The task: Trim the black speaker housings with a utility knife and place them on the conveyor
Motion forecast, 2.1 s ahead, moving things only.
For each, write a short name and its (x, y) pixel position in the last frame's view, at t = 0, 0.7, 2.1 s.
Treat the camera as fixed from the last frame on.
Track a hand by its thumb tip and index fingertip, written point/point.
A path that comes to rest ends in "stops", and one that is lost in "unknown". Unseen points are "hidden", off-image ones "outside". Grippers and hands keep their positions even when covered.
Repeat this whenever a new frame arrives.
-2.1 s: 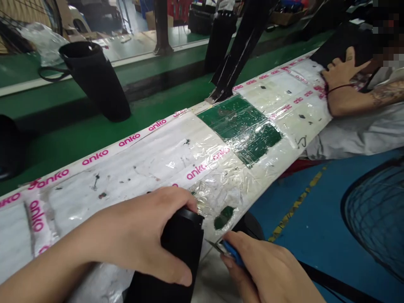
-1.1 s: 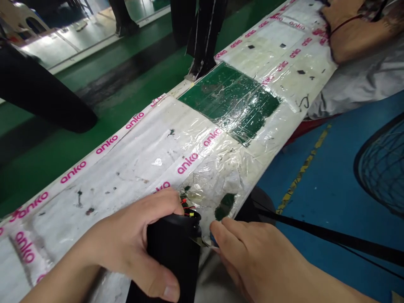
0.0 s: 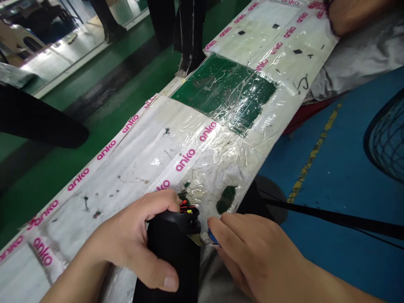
black speaker housing: (172, 257) (170, 258) (170, 265)
blue utility knife: (213, 239) (210, 235) (278, 208)
left hand: (183, 298)/(169, 229) (182, 294)/(173, 232) (177, 273)/(169, 227)
right hand: (223, 239)/(202, 225) (219, 230)/(203, 227) (261, 212)/(255, 216)

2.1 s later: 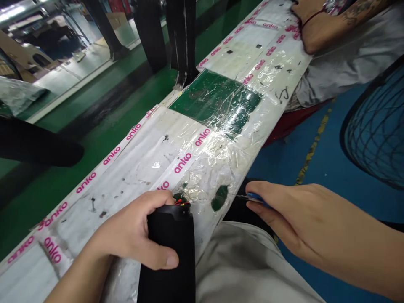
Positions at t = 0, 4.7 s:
black speaker housing: (169, 252) (173, 238)
blue utility knife: (258, 199) (218, 212)
left hand: (175, 259)/(168, 221) (190, 226)/(186, 197)
right hand: (245, 204)/(240, 208) (223, 216)/(207, 203)

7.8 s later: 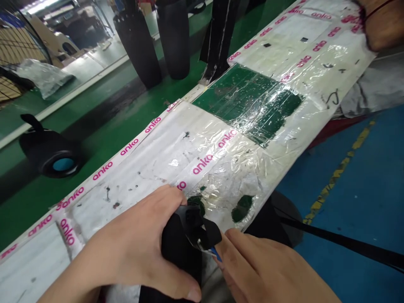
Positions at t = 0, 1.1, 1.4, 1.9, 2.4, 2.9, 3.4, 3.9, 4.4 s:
black speaker housing: (180, 257) (173, 275) (170, 261) (165, 250) (166, 246) (166, 257) (159, 257) (159, 254) (160, 251)
blue utility knife: (215, 252) (223, 239) (212, 243) (210, 248) (208, 245) (206, 242) (204, 239) (205, 242) hidden
left hand: (196, 302)/(179, 229) outside/(178, 219) outside/(178, 218) outside/(174, 221) outside/(172, 225) (176, 282)/(174, 223) (165, 292)/(166, 222) (163, 295)/(166, 222) (168, 287)/(168, 225)
right hand: (228, 255)/(204, 231) (231, 241)/(212, 232) (224, 243)/(204, 229) (219, 243)/(197, 226) (233, 240)/(205, 228) (221, 236)/(200, 228) (214, 233)/(195, 223) (215, 235)/(195, 222) (224, 241)/(197, 225)

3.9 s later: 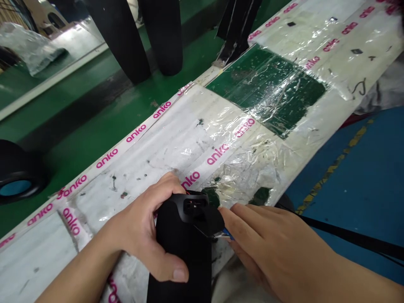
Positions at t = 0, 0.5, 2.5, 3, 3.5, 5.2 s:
black speaker housing: (183, 248) (183, 243) (212, 297) (233, 276) (243, 287) (9, 117)
blue utility knife: (227, 235) hidden hidden (278, 231) (306, 232) (277, 221)
left hand: (194, 293)/(185, 214) (196, 284)/(188, 217) outside/(199, 212) outside/(217, 208) (242, 279)/(211, 182) unknown

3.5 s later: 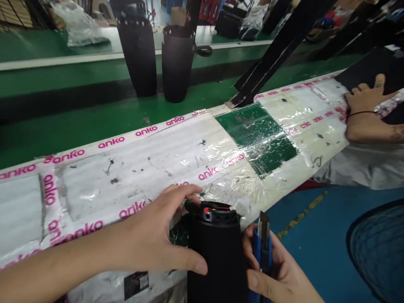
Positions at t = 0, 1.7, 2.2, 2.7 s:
black speaker housing: (216, 257) (74, 105) stops
black speaker housing: (138, 56) hidden outside (185, 244)
blue utility knife: (262, 254) (243, 237) (246, 246) (255, 255)
right hand: (248, 259)/(245, 233) (255, 223)/(241, 204) (258, 223)/(235, 211) (261, 246)/(229, 226)

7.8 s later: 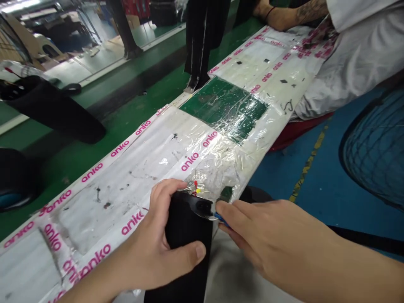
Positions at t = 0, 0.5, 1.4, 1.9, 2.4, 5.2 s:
black speaker housing: (184, 246) (173, 240) (175, 232) (145, 232) (163, 237) (178, 237)
blue utility knife: (222, 219) (249, 229) (217, 221) (232, 218) (219, 228) hidden
left hand: (200, 238)/(192, 189) (178, 225)/(175, 193) (181, 230)/(191, 191) (163, 229)/(167, 183) (186, 243)/(187, 180) (187, 261)/(171, 211)
right hand: (233, 221)/(217, 219) (248, 227)/(230, 221) (221, 216)/(206, 208) (230, 224)/(219, 209) (229, 229)/(210, 220) unknown

